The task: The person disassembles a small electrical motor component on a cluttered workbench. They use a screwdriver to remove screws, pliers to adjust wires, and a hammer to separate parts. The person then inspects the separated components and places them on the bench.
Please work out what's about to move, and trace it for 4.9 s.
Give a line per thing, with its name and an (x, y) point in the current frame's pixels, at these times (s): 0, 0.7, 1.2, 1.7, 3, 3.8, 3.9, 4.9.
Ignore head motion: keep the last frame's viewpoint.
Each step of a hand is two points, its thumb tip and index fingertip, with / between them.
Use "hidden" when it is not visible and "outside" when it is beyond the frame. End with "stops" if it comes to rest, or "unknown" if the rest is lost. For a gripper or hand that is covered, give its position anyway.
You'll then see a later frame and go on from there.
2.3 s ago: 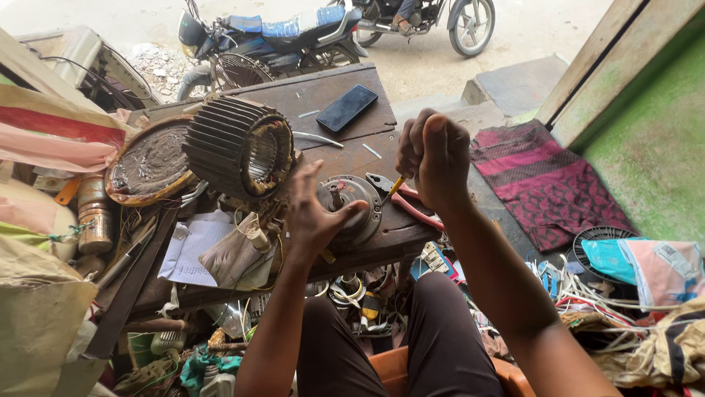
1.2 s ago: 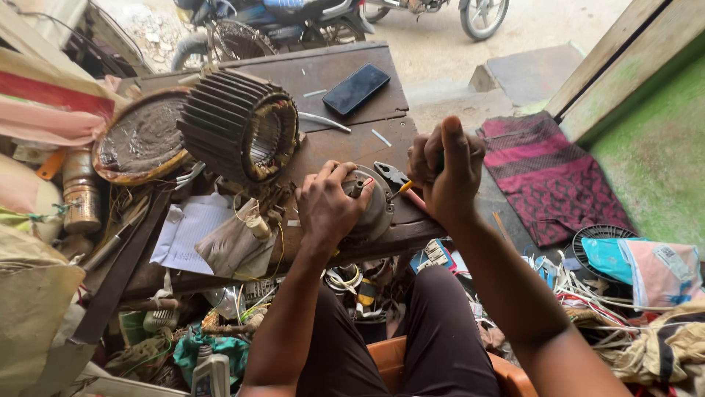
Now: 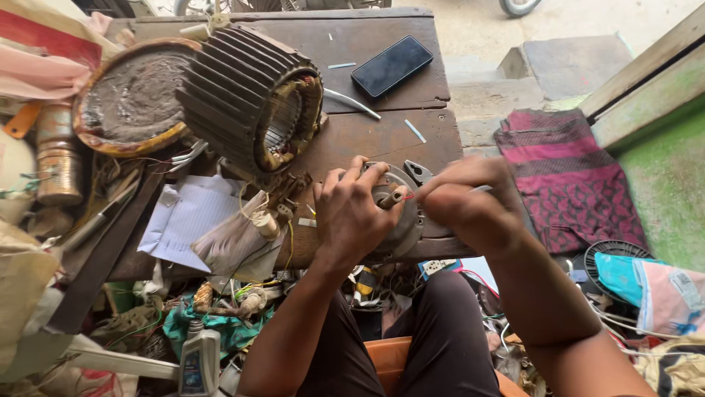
green-handled screwdriver with yellow shaft: (442, 206) (440, 204) (441, 207) (454, 204) (446, 188) (432, 238) (431, 238) (428, 250)
small round grey motor with shaft: (386, 214) (385, 207) (383, 206) (383, 205) (380, 200) (375, 200) stops
left hand: (401, 196)/(382, 172) (406, 190)/(384, 165) (405, 186)/(384, 164) (401, 186)/(381, 162) (396, 175)/(372, 152) (400, 197)/(362, 150) (400, 197)/(363, 150) (401, 199)/(374, 160)
right hand: (447, 201)/(436, 204) (486, 133)/(483, 180) (476, 128)/(477, 162) (459, 194)/(438, 205) (462, 175)/(452, 174) (466, 242)/(444, 224) (460, 241)/(444, 228) (463, 249)/(438, 241)

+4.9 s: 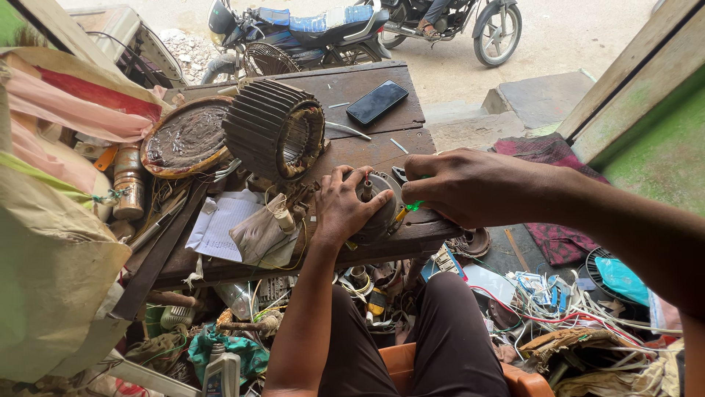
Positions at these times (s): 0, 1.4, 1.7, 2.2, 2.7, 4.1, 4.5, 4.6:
left hand: (392, 198)/(368, 171) (393, 198)/(369, 171) (392, 197)/(368, 171) (383, 188)/(363, 179) (380, 190)/(360, 182) (384, 190)/(357, 181) stops
right hand: (431, 209)/(411, 203) (441, 218)/(414, 203) (409, 217)/(420, 204) (448, 173)/(443, 210) (430, 183)/(443, 217) (468, 166)/(464, 206) (470, 186)/(464, 222) (470, 193)/(465, 229)

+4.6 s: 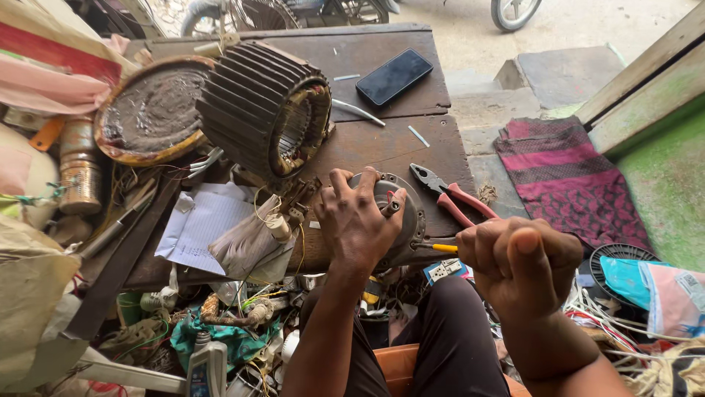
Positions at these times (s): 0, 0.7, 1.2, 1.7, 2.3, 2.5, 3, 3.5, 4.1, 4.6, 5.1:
green-handled screwdriver with yellow shaft: (447, 248) (450, 250) (468, 260) (454, 252) (439, 250) (439, 247) (425, 244) (430, 238) (433, 221) (453, 200) (445, 230)
small round grey motor with shaft: (384, 216) (386, 219) (384, 218) (384, 214) (384, 214) (385, 214) (387, 211) (381, 209) (380, 204) (371, 201) (374, 201)
left hand: (402, 196)/(372, 177) (403, 198)/(374, 179) (405, 202)/(373, 178) (403, 195)/(374, 176) (400, 191)/(373, 174) (401, 194)/(375, 178) (402, 193)/(375, 173) (394, 187)/(368, 165) (396, 179)/(368, 164) (392, 191)/(330, 148) (405, 185)/(350, 142)
right hand: (536, 238)/(514, 273) (541, 255)/(527, 295) (606, 289)/(563, 315) (568, 266)/(538, 288) (526, 247)/(518, 282) (523, 247)/(521, 282) (488, 261)/(508, 242) (415, 197)/(440, 212) (444, 194)/(433, 191) (456, 188)/(460, 182) (461, 229)/(453, 214)

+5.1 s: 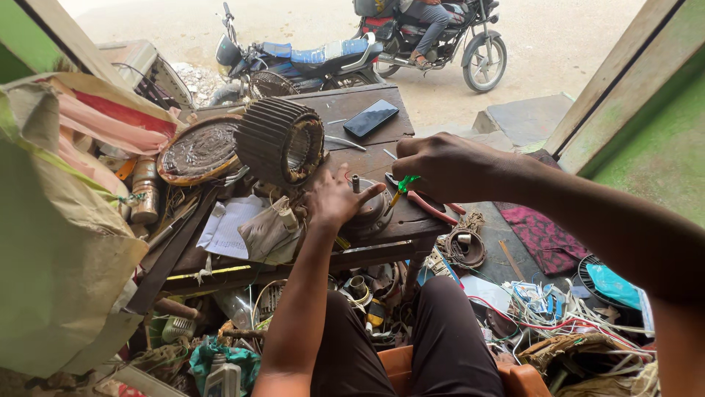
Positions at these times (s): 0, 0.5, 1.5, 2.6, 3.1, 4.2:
left hand: (383, 190)/(341, 166) (385, 190)/(351, 176) (377, 185)/(353, 180) (372, 189)/(352, 185) stops
right hand: (409, 191)/(402, 180) (407, 188)/(412, 176) (376, 151)/(386, 169) (421, 129)/(429, 168) (415, 144)/(428, 178) (429, 144)/(437, 179)

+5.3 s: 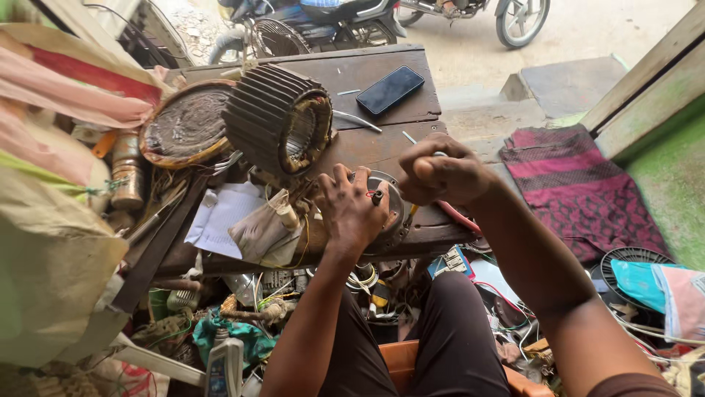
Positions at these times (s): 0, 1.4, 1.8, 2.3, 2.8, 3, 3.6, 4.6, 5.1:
green-handled screwdriver with yellow shaft: (414, 207) (422, 195) (425, 185) (450, 205) (511, 383) (483, 346) (432, 211) (403, 216) (397, 217)
left hand: (385, 192)/(364, 176) (380, 177)/(359, 169) (383, 174)/(354, 165) (381, 195)/(330, 156) (385, 190)/(369, 169) (374, 192)/(339, 169) (386, 195)/(340, 171) (387, 194)/(345, 170) (389, 194)/(354, 163)
right hand: (424, 159)/(441, 178) (416, 203)/(416, 186) (423, 177)/(459, 163) (447, 224)/(451, 214) outside outside (435, 210)/(443, 187) (399, 222)/(408, 192) (395, 220)/(400, 194)

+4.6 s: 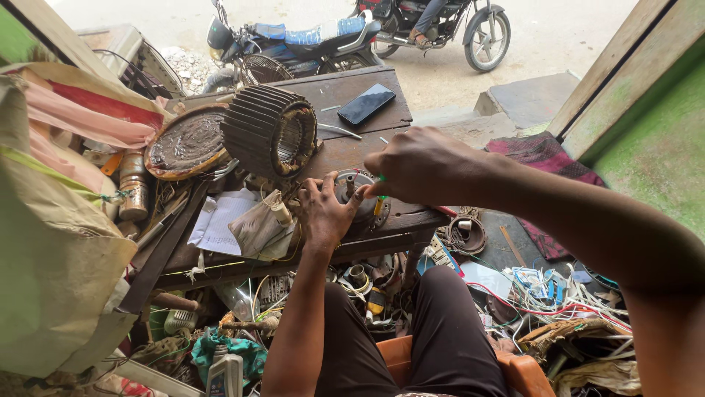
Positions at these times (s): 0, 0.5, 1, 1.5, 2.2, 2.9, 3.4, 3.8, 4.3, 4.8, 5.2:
green-handled screwdriver with yellow shaft: (381, 198) (376, 200) (379, 190) (434, 149) (396, 177) (401, 179) (399, 176) (397, 181) (394, 168) (378, 157) (370, 138)
left hand: (370, 190)/(331, 174) (370, 189)/(338, 167) (338, 211)/(327, 201) (347, 233)/(345, 223) (339, 222)/(332, 218) (308, 180)/(304, 173) (323, 182)/(322, 174) (323, 180)/(323, 173) (323, 182)/(323, 174) (332, 218)/(314, 198) (361, 229)/(320, 204)
right hand: (378, 204)/(384, 178) (374, 203)/(377, 181) (385, 192)/(379, 185) (423, 134)/(437, 119) (385, 189)/(383, 184) (389, 194)/(390, 188) (386, 189)/(387, 183) (390, 195)/(391, 188) (388, 181)/(385, 175) (360, 167)/(356, 159) (345, 142)/(358, 135)

